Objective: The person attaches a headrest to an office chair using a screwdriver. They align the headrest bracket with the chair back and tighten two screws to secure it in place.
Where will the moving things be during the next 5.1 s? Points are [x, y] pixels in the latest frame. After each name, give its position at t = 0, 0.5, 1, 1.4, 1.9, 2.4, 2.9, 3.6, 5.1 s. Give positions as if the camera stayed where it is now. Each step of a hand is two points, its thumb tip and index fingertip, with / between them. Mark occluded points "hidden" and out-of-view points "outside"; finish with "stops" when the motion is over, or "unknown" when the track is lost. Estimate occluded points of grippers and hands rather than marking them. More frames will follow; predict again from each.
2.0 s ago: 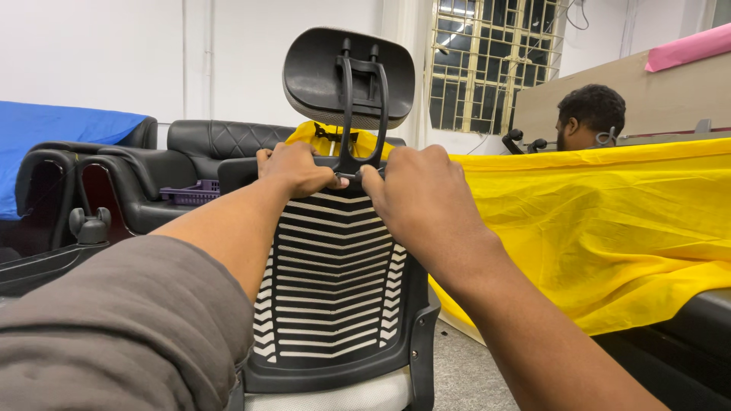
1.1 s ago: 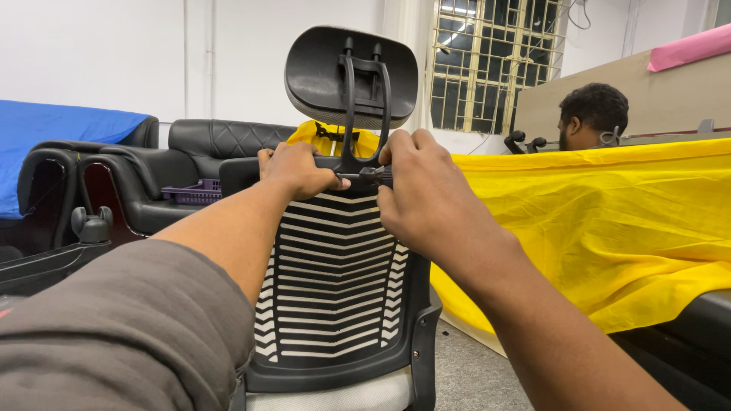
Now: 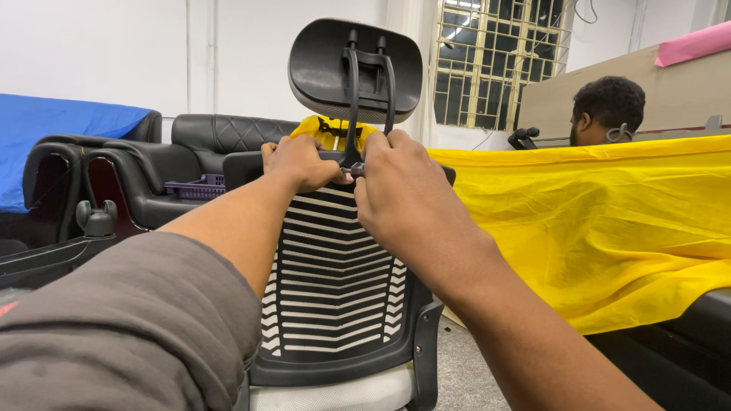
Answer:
black-handled flathead screwdriver: [359, 170] [363, 168] [381, 166] [360, 165] [365, 169] [356, 169] [376, 171] [377, 162] [366, 178]
right hand: [363, 174]/[376, 160] [375, 180]/[385, 156] [384, 172]/[408, 152] [374, 185]/[375, 158] [374, 163]/[396, 168] [390, 178]/[366, 168] [394, 183]/[371, 161] [386, 176]/[383, 152] [371, 181]/[389, 193]

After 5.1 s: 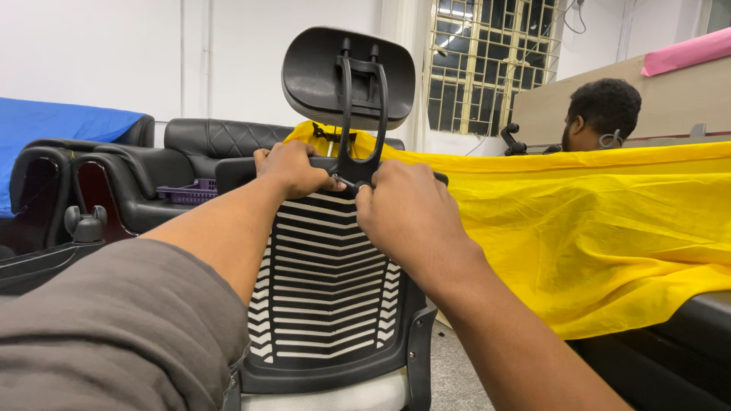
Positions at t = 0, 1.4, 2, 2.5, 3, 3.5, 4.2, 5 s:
black-handled flathead screwdriver: [359, 186] [364, 186] [345, 190] [345, 187] [343, 182] [358, 190] [401, 196] [414, 282]
left hand: [346, 189]/[312, 155] [346, 191]/[313, 160] [344, 192]/[315, 166] [347, 191]/[314, 157] [345, 190]/[322, 166] [345, 190]/[318, 162] [342, 176]/[327, 157] [376, 277]/[370, 271]
right hand: [364, 188]/[382, 200] [372, 197]/[375, 190] [353, 199]/[363, 205] [362, 213]/[361, 205] [350, 187]/[366, 192] [359, 194]/[367, 195] [425, 199]/[405, 197] [431, 293]/[425, 285]

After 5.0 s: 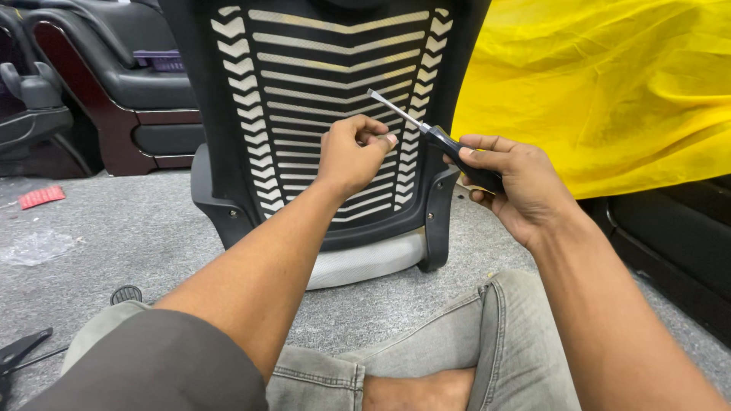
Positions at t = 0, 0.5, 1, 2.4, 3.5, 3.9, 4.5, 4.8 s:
black-handled flathead screwdriver: [441, 139] [478, 186] [545, 226] [645, 362] hidden hidden hidden hidden
left hand: [392, 138]/[385, 132] [439, 187]/[431, 182] [504, 225]/[495, 218] [594, 256]/[585, 260] [498, 194]/[499, 202] [438, 152]/[444, 157] [360, 79]/[373, 84] [328, 52]/[340, 60]
right hand: [464, 151]/[456, 143] [504, 187]/[496, 193] [571, 233]/[563, 235] [659, 385]/[660, 375] [557, 230]/[557, 225] [494, 178]/[495, 171] [410, 107]/[408, 100] [392, 65]/[389, 57]

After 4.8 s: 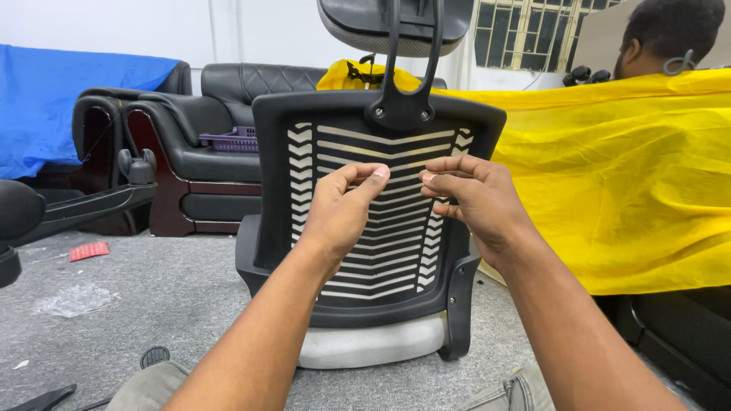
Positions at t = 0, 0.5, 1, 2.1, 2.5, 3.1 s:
left hand: [385, 169]/[390, 171] [383, 154]/[381, 146] [392, 115]/[386, 106] [342, 271]/[341, 262] [342, 330]/[337, 317] [329, 336]/[322, 328]
right hand: [430, 178]/[426, 171] [427, 150]/[422, 140] [441, 125]/[432, 115] [435, 257]/[428, 248] [420, 314]/[416, 309] outside/[646, 266]

